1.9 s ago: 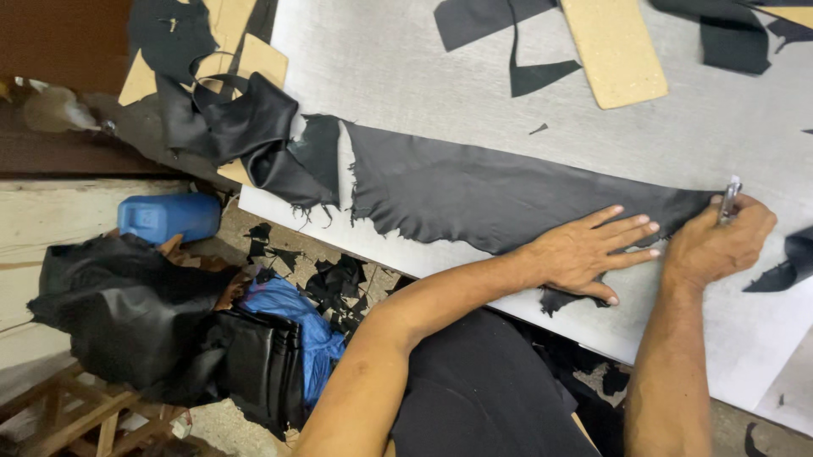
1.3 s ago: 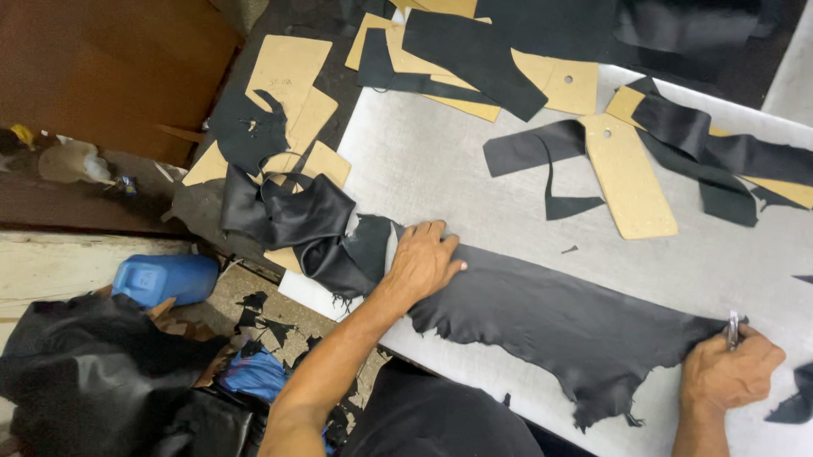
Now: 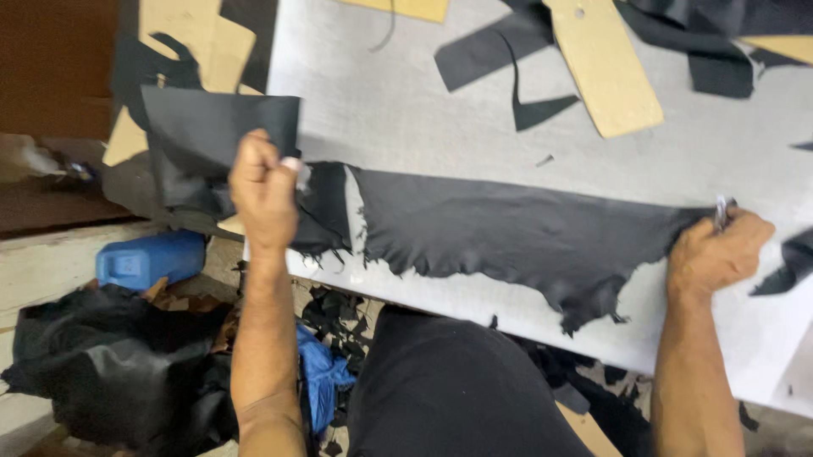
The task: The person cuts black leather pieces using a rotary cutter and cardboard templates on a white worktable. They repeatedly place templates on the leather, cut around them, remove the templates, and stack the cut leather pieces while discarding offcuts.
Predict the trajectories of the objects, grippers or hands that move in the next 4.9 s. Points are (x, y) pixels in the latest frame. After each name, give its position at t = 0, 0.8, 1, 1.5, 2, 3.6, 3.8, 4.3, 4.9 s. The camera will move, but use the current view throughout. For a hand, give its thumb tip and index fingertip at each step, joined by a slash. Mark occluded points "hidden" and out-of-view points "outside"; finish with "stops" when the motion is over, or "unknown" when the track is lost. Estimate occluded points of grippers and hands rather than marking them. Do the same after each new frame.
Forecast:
small metal cutting knife: (722, 213) (724, 217) (725, 221) (726, 225) (732, 225) (724, 256) (762, 263) (669, 344) (695, 357)
creased rectangular black leather piece: (216, 140) (463, 214) (464, 214) (471, 221) (477, 156) (366, 91) stops
large rectangular cardboard template: hidden hidden hidden hidden hidden (158, 74) (370, 145) (554, 290) (577, 314)
left hand: (288, 161)/(270, 176) (474, 276)/(476, 250) (477, 271)/(479, 248) (501, 221)/(512, 207) (451, 160)/(443, 155) (155, 84)/(122, 62) (306, 199)/(282, 174) (464, 298)/(460, 284) (476, 297)/(476, 283)
right hand: (715, 229)/(722, 224) (723, 242)/(729, 233) (725, 239)/(730, 231) (729, 238)/(733, 232) (733, 242)/(739, 235) (726, 275)/(734, 265) (755, 281)/(768, 270) (666, 341)/(680, 320) (675, 341)/(689, 335)

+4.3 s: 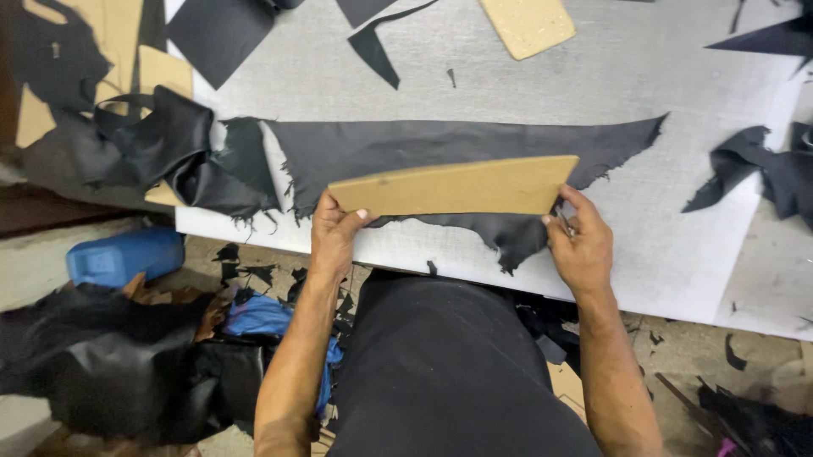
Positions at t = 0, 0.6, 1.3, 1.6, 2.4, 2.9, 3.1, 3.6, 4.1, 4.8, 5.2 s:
small metal cutting knife: (563, 221) (581, 225) (507, 227) (513, 233) (371, 115) (615, 134) (572, 146) (554, 238) (591, 243) (356, 158) (386, 208)
large rectangular cardboard template: (451, 188) (473, 206) (467, 152) (472, 157) (450, 151) stops
pointed black leather offcut: hidden hidden hidden hidden hidden hidden (619, 127) (619, 127) (573, 292) hidden hidden
left hand: (363, 210)/(354, 196) (373, 207)/(369, 192) (389, 181)/(360, 129) (397, 189)/(370, 137) (438, 222)/(422, 165) (459, 205)/(446, 156) (533, 198)/(540, 144) (537, 195)/(548, 143) (477, 158)/(498, 143) (438, 127)/(433, 127) (414, 132)/(452, 115)
right hand: (561, 219)/(571, 195) (564, 214)/(575, 205) (519, 225)/(529, 195) (519, 222)/(534, 196) (387, 137)/(369, 109) (631, 156)/(617, 133) (574, 170)/(584, 145) (558, 240)/(564, 218) (614, 257)/(600, 238) (352, 160)/(353, 147) (402, 220)/(389, 203)

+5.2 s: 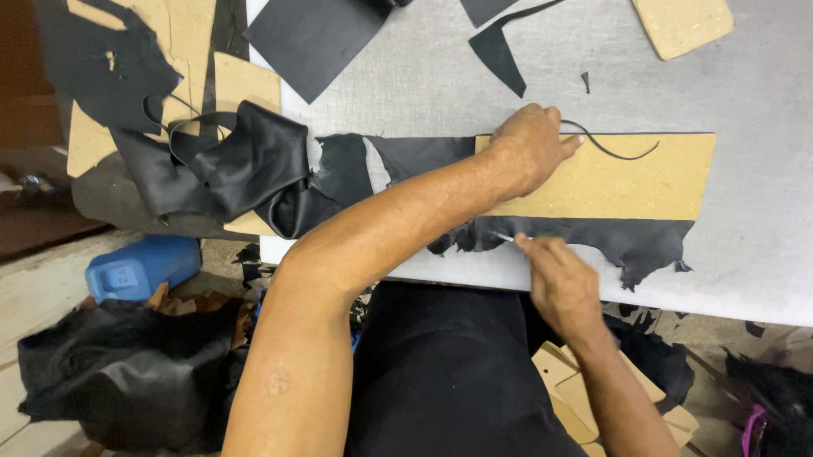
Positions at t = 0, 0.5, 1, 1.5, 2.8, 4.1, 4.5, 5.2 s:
small metal cutting knife: (511, 239) (507, 213) (693, 221) (754, 263) (697, 129) outside outside (712, 192)
long ragged black leather hide: (406, 159) (406, 159) (406, 159) (406, 159) (406, 159) (406, 159) (303, 29) (416, 106)
creased rectangular black leather piece: (324, 28) (324, 28) (324, 28) (324, 28) (578, 163) outside outside hidden
large rectangular cardboard template: (593, 176) (593, 176) (593, 176) (655, 204) hidden hidden hidden hidden
wide rectangular black leather piece: hidden hidden hidden (577, 153) (594, 190) outside outside hidden
left hand: (534, 153)/(577, 135) (512, 157)/(570, 142) (487, 151)/(553, 137) (476, 79)/(508, 23) (511, 153)/(512, 120) outside outside (613, 229)/(652, 205)
right hand: (530, 253)/(516, 234) (536, 239)/(517, 214) (744, 245)/(719, 221) (710, 251)/(704, 246) (676, 153)/(704, 126) outside outside (775, 173)/(790, 169)

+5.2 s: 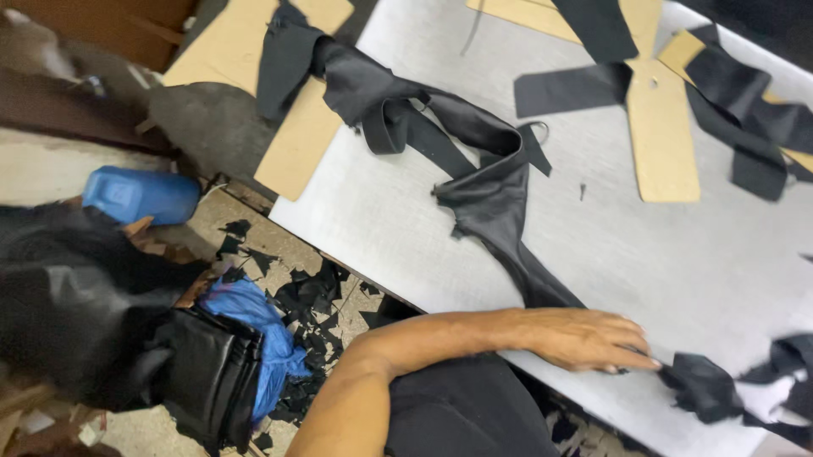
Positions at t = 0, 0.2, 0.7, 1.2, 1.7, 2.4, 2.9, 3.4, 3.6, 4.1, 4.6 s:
small metal cutting knife: (695, 385) outside (662, 443) outside (722, 401) (720, 406) (734, 399) (731, 317) (701, 224) (746, 267) hidden
long ragged black leather hide: (495, 209) (561, 260) (544, 250) (645, 171) (499, 238) (530, 250) (508, 261) (514, 240) (514, 240) (495, 234) (500, 228)
small rounded cardboard template: (663, 131) (663, 131) (663, 131) (663, 131) (663, 131) (663, 131) (663, 131) (663, 131) (700, 194) (706, 231) (774, 308)
left hand: (613, 370)/(650, 365) (570, 296)/(589, 295) (547, 217)/(532, 207) (539, 78)/(541, 79) (440, 264)/(444, 242) (533, 336)/(530, 276) outside/(687, 404) (498, 297)/(504, 240) (498, 301)/(503, 243) (467, 253)/(472, 202) (455, 223)/(462, 185)
right hand: (746, 397)/(758, 400) outside (654, 425)/(653, 438) outside (690, 387)/(700, 390) (721, 400)/(734, 404) (727, 396)/(734, 406) (719, 314)/(743, 311) (678, 235)/(723, 224) (697, 268)/(740, 265) (746, 372)/(799, 363)

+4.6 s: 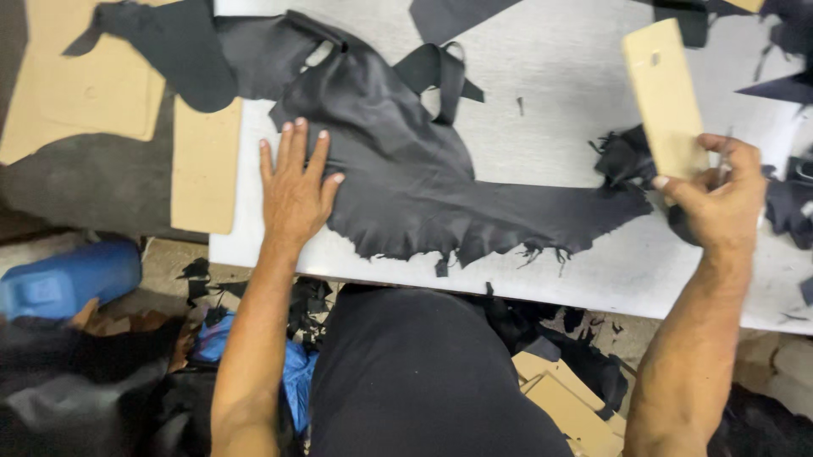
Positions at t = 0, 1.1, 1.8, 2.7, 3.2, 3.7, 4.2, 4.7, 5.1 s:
small metal cutting knife: hidden (561, 273) (567, 214) (621, 222) (618, 218) (572, 272) (464, 208) (488, 231) (529, 230)
long ragged black leather hide: (387, 159) (375, 122) stops
small rounded cardboard template: (666, 104) (549, 211) (536, 205) stops
left hand: (339, 178)/(321, 133) (499, 278)/(496, 231) (530, 302)/(529, 244) (553, 236)/(600, 205) (543, 233)/(607, 205) (530, 209)/(550, 192) (524, 191)/(534, 195) (483, 193)/(558, 189) (491, 181)/(553, 182)
right hand: (660, 181)/(700, 149) (574, 281)/(579, 250) (584, 240)/(578, 215) (618, 243)/(626, 224) (610, 238)/(622, 222) (565, 290)/(575, 273) (458, 208)/(462, 204) (503, 249)/(490, 231) (500, 235)/(486, 213)

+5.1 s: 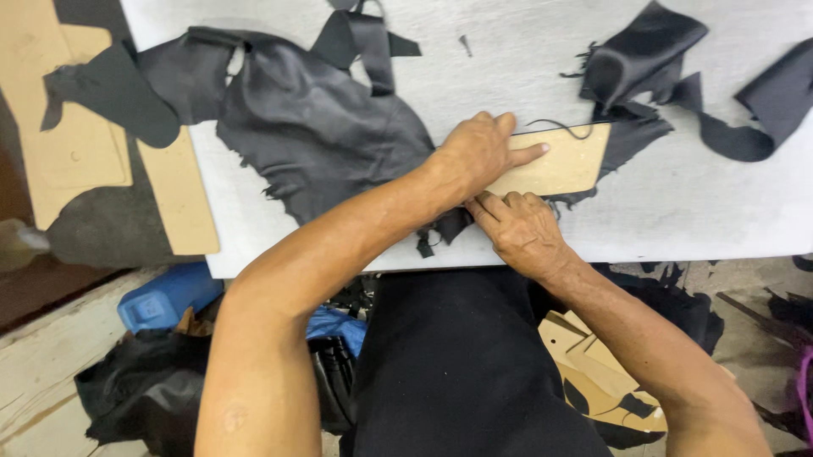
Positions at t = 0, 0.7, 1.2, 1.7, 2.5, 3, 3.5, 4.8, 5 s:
small metal cutting knife: (530, 208) (600, 191) (648, 241) (692, 285) (547, 58) (586, 52) (579, 84) (586, 48) (584, 51)
small rounded cardboard template: (531, 163) (530, 187) (592, 232) (650, 274) hidden hidden hidden hidden hidden
small rectangular black leather piece: hidden (540, 119) (540, 119) (540, 119) (468, 128) (415, 96) stops
crumpled black leather offcut: hidden (601, 69) (601, 69) (601, 69) (587, 36) (618, 19) (610, 61) (611, 41) (602, 35)
left hand: (477, 165)/(547, 149) (493, 153)/(537, 132) outside outside (422, 103)/(418, 88) (159, 16)/(142, 1) outside outside outside
right hand: (497, 220)/(476, 201) (583, 197)/(585, 182) (697, 208)/(695, 206) (696, 237)/(691, 237) (557, 53)/(562, 45) (563, 47)/(564, 48) (568, 68)/(576, 78) (590, 31)/(604, 26) (593, 37)/(608, 32)

